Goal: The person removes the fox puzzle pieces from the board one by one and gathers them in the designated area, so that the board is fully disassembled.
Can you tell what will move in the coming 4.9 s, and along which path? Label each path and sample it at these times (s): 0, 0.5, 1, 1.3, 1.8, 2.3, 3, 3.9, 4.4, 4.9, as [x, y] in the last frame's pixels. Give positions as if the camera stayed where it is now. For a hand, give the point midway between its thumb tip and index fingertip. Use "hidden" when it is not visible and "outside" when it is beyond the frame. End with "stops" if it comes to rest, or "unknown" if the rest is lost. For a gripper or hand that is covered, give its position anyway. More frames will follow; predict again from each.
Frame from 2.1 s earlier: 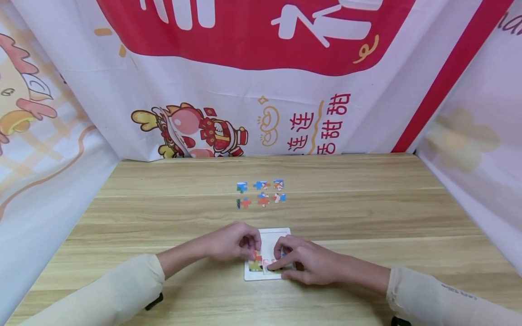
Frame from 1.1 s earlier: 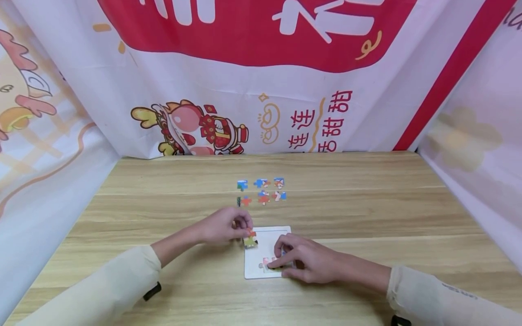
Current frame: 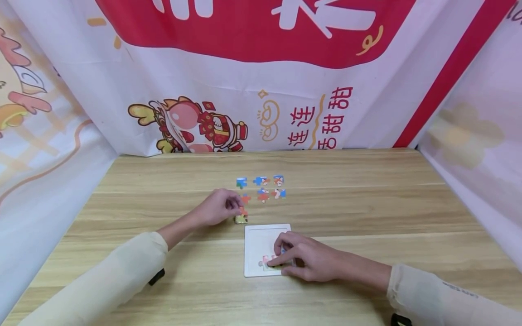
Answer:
left hand: [238, 211] [240, 210] [239, 209] [239, 210] [242, 218] [255, 235] [263, 257] [264, 263] stops

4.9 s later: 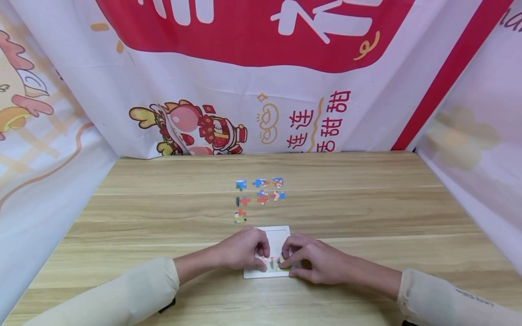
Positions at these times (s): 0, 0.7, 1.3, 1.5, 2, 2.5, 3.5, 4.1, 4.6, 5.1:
dark-striped fox legs puzzle piece: [270, 264] [270, 264] [270, 264] [271, 264] [270, 263] [266, 254] [264, 216] stops
left hand: [262, 263] [263, 260] [262, 263] [261, 262] [260, 260] [257, 249] [257, 215] [259, 212] stops

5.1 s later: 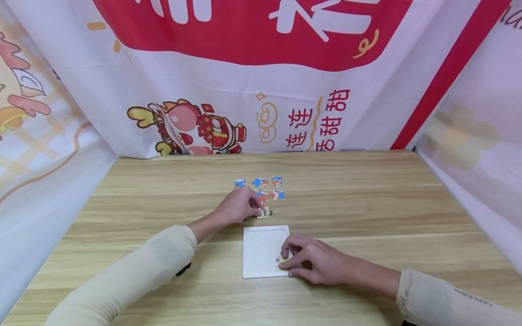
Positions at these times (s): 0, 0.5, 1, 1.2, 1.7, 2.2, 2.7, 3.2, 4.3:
left hand: [259, 211] [258, 212] [255, 231] [254, 239] stops
right hand: [280, 270] [279, 270] [279, 271] [280, 271] [278, 268] [277, 264] [276, 264] [276, 263] [276, 250]

